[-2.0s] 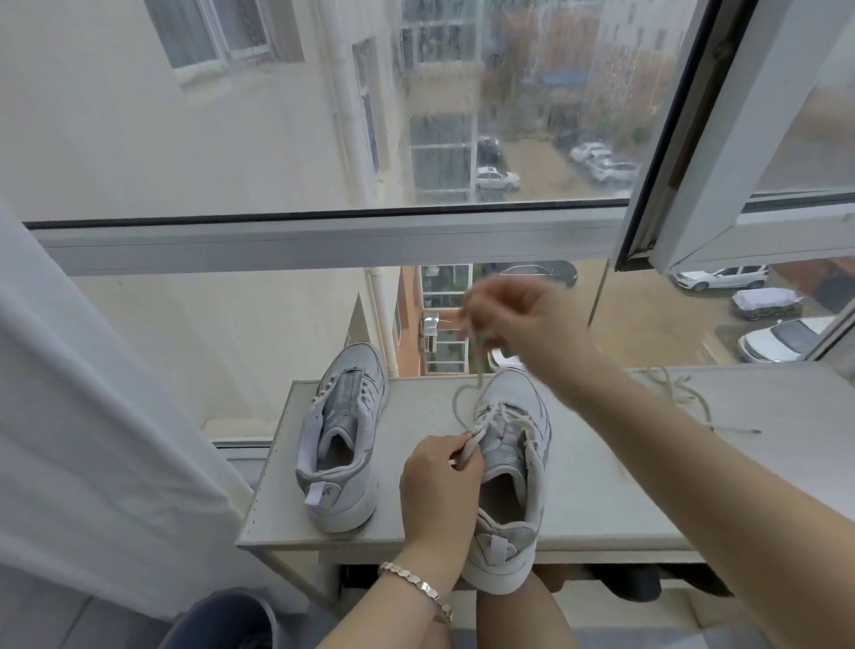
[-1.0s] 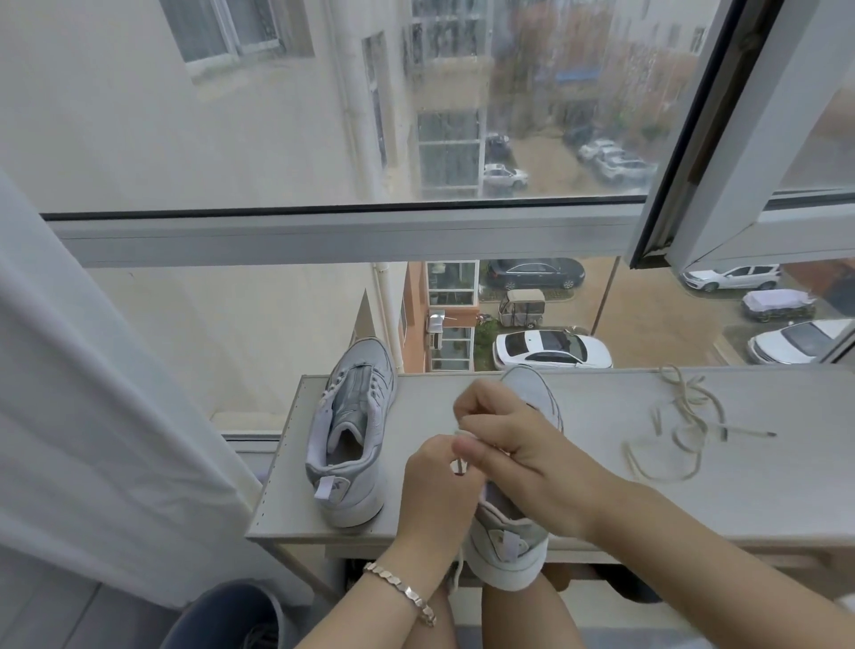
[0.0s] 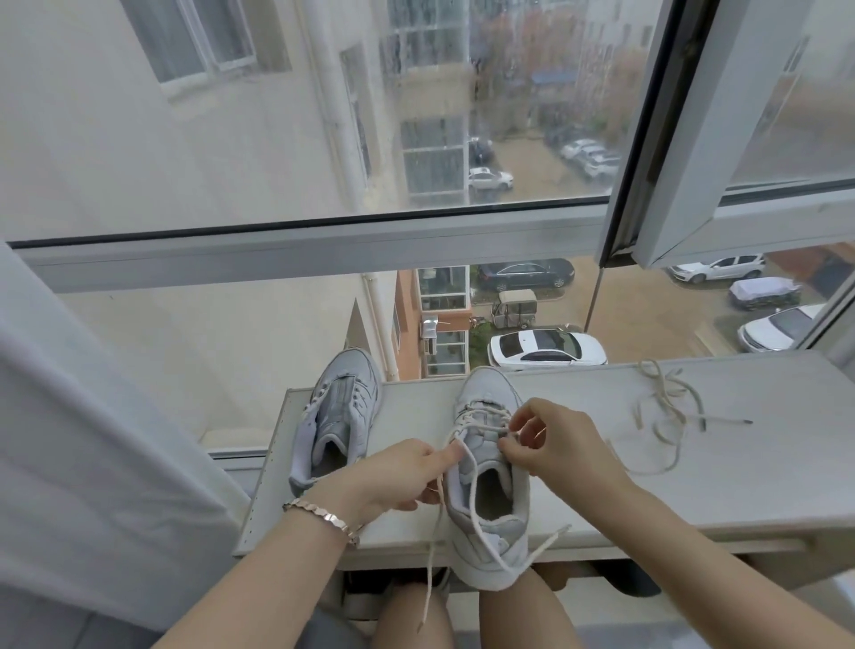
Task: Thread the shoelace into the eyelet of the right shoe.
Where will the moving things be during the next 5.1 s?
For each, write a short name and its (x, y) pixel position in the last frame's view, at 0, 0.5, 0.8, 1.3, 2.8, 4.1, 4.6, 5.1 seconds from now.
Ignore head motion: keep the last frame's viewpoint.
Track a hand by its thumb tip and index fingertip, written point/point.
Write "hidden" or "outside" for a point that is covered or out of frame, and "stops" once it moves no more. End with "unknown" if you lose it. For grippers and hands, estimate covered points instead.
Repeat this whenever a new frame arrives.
white and grey sneaker: (488, 478) (501, 471) (501, 471) (501, 471) (491, 447) stops
cream shoelace: (468, 442) (453, 385) (506, 366) (490, 394) (488, 408) stops
left hand: (464, 435)/(451, 472) (457, 300)/(486, 303) (493, 306)/(517, 294) (452, 333)/(461, 350) (486, 444)/(503, 427) (487, 440)/(496, 421) stops
right hand: (498, 436)/(508, 434) (493, 342)/(450, 399) (490, 380)/(498, 407) (562, 389)/(550, 410) (498, 421)/(501, 422) (491, 416)/(496, 411) (495, 422)/(495, 415) (489, 422)/(489, 423)

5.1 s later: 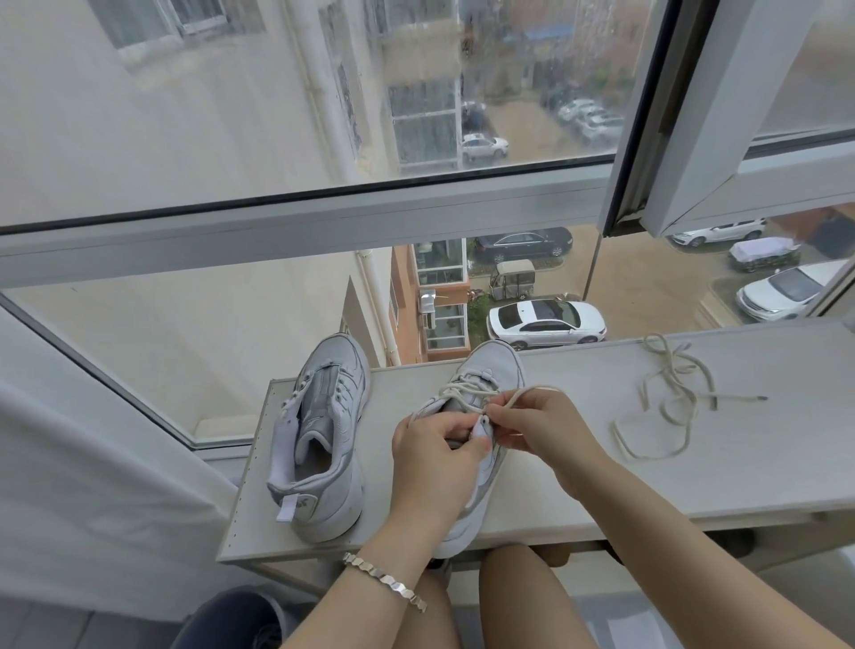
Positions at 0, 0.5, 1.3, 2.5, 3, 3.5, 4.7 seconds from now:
white and grey sneaker: (477, 448) (478, 449) (471, 440) (467, 440) (458, 447) (472, 446) (475, 454)
cream shoelace: (481, 393) (484, 402) (463, 392) (497, 400) (460, 394) (479, 401) (437, 393)
left hand: (481, 431)/(489, 411) (496, 432)/(490, 408) (488, 425)/(494, 416) (491, 435)/(487, 413) (430, 396)/(432, 428) (450, 409)/(449, 410) (395, 391)/(413, 407)
right hand: (484, 412)/(484, 413) (490, 437)/(500, 441) (492, 389)/(475, 400) (587, 387)/(616, 426) (478, 404)/(506, 439) (525, 396)/(539, 444) (459, 378)/(445, 391)

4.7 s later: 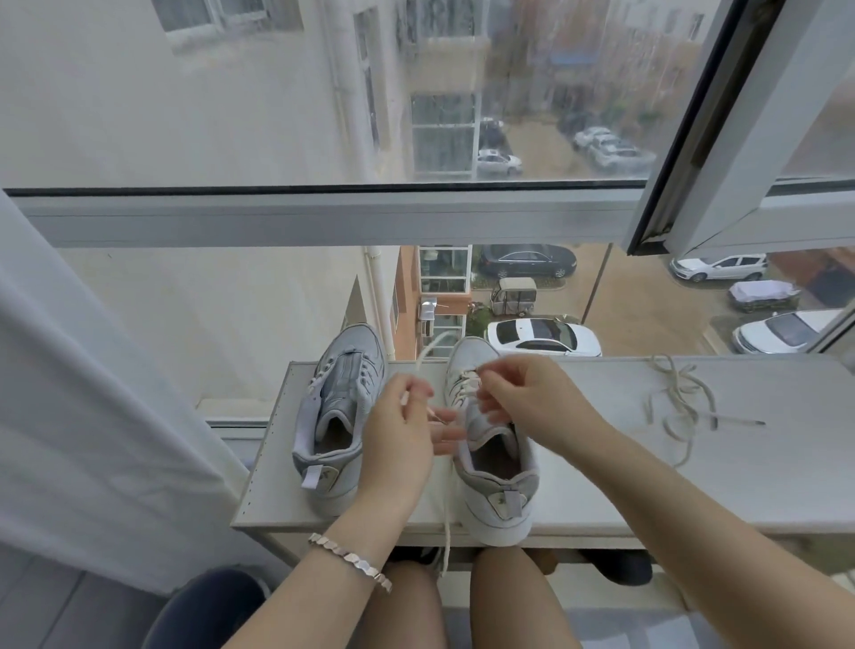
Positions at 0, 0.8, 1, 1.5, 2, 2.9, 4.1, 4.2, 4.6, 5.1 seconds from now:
cream shoelace: (461, 384) (463, 392) (465, 392) (465, 395) (461, 395) (462, 391) (473, 389) (478, 390) (514, 413) (471, 390)
left hand: (422, 378)/(438, 394) (448, 413)/(453, 409) (474, 411)/(477, 405) (472, 415)/(478, 410) (464, 414)/(466, 405) (458, 410)/(456, 407) (480, 408)/(470, 411) (482, 411)/(468, 414) (476, 409)/(463, 402) (450, 358)/(458, 397)
right hand: (483, 372)/(467, 383) (485, 411)/(494, 445) (484, 416)/(487, 442) (477, 420)/(478, 439) (479, 425)/(458, 438) (469, 422)/(453, 424) (486, 412)/(475, 434) (501, 414)/(491, 433) (644, 344)/(659, 360) (482, 392)/(483, 412)

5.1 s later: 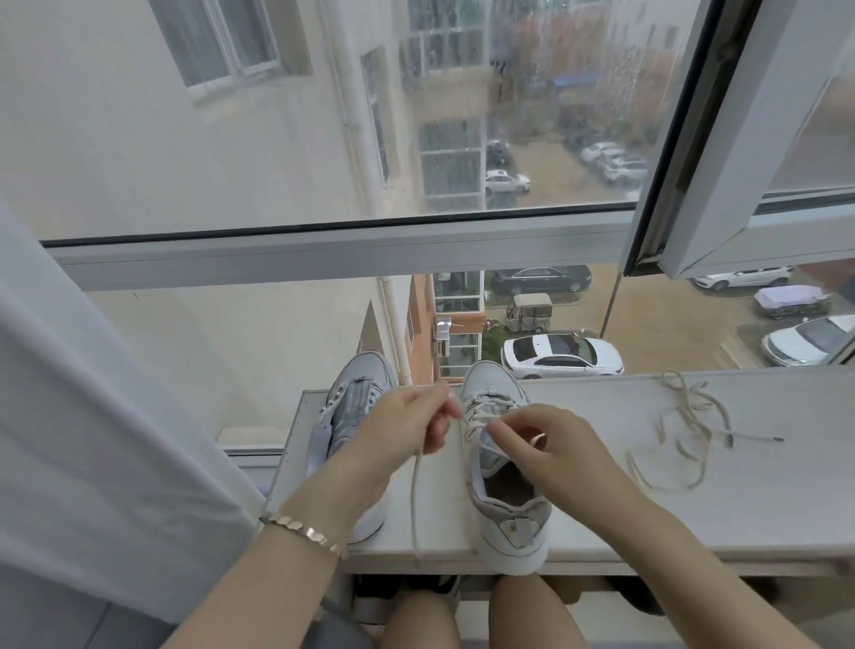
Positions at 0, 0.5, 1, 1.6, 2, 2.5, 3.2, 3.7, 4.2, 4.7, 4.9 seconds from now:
cream shoelace: (474, 416) (526, 402) (568, 394) (546, 405) (534, 420) (529, 426) (527, 428) (530, 428) (529, 429) (507, 426) (489, 427)
left hand: (452, 384)/(461, 423) (542, 347)/(546, 340) (565, 354)/(561, 346) (558, 435)/(521, 455) (520, 439)/(520, 456) (520, 451)/(526, 458) (522, 457)/(527, 463) (511, 455)/(523, 459) (519, 449)/(518, 447) (453, 422)/(472, 431) (388, 391)/(391, 398)
right hand: (484, 417)/(487, 437) (538, 404)/(529, 426) (544, 411)/(547, 444) (607, 399)/(587, 406) (554, 438)/(565, 422) (531, 441)/(541, 440) (531, 450)/(544, 451) (527, 449)/(541, 456) (525, 450)/(521, 450) (512, 457)/(515, 442) (509, 457)/(514, 431)

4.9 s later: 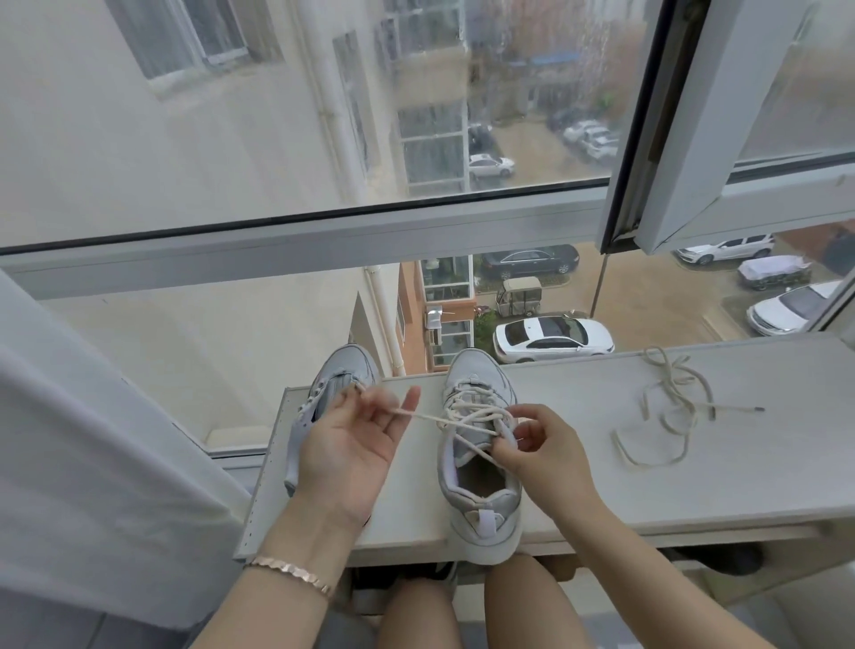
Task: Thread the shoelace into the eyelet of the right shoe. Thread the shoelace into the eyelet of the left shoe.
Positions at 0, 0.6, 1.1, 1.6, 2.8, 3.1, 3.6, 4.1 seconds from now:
white and grey sneaker: (478, 455) (514, 439) (557, 423) (581, 419) stops
white and grey sneaker: (331, 395) (331, 395) (331, 395) (331, 395) (331, 395) (331, 395) (373, 476) (413, 505)
cream shoelace: (461, 416) (576, 398) stops
cream shoelace: (672, 405) (672, 405) (679, 395) (712, 374) (463, 507) (459, 506) (481, 496) (490, 486)
left hand: (364, 384)/(365, 392) (472, 427)/(451, 391) (536, 417)/(531, 393) (596, 359)/(581, 284) (392, 385)/(379, 413) (407, 370)/(402, 397) (347, 441)/(341, 458) (406, 417)/(417, 406)
right hand: (492, 443)/(496, 417) (539, 417)/(533, 393) (667, 424)/(680, 426) (629, 282)/(646, 341) (431, 374)/(432, 384) (414, 386)/(416, 404) (473, 393)/(468, 397) (453, 400)/(447, 404)

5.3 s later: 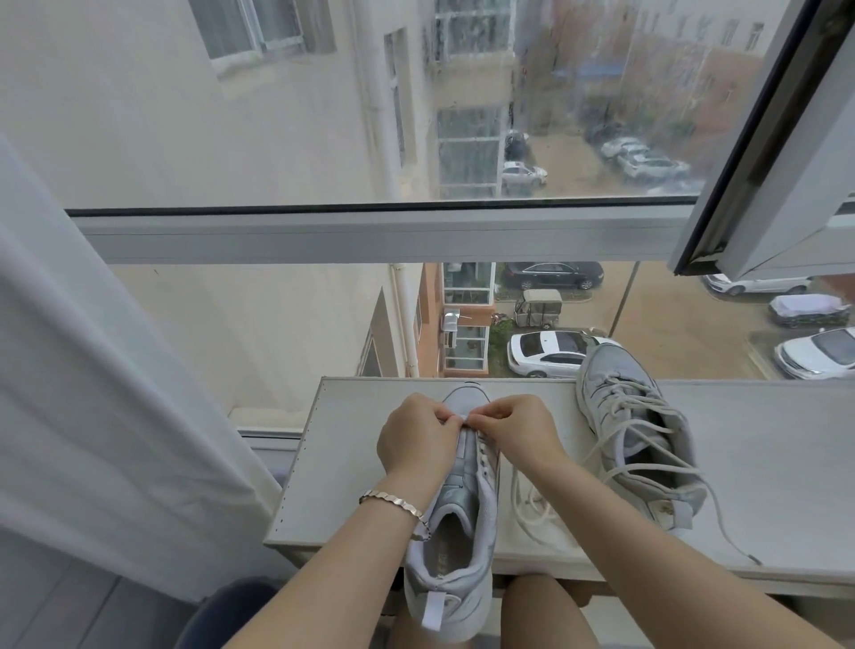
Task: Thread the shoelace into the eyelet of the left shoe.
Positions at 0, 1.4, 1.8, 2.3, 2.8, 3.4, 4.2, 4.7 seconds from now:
cream shoelace: (534, 498) (525, 496) (452, 420) (485, 446) (477, 321) (524, 384) (391, 401) (446, 395)
left hand: (455, 406)/(456, 419) (460, 415)/(455, 423) (399, 386)/(397, 388) (350, 361)/(344, 376) (434, 301)/(450, 329) (514, 291)/(551, 297) (381, 338)/(392, 361) (431, 401)/(421, 437)
right hand: (465, 414)/(464, 416) (461, 422)/(457, 416) (458, 422)/(457, 417) (459, 395)/(457, 398) (538, 327)/(539, 363) (529, 305)/(531, 354) (546, 328)/(543, 383) (553, 306)/(550, 318)

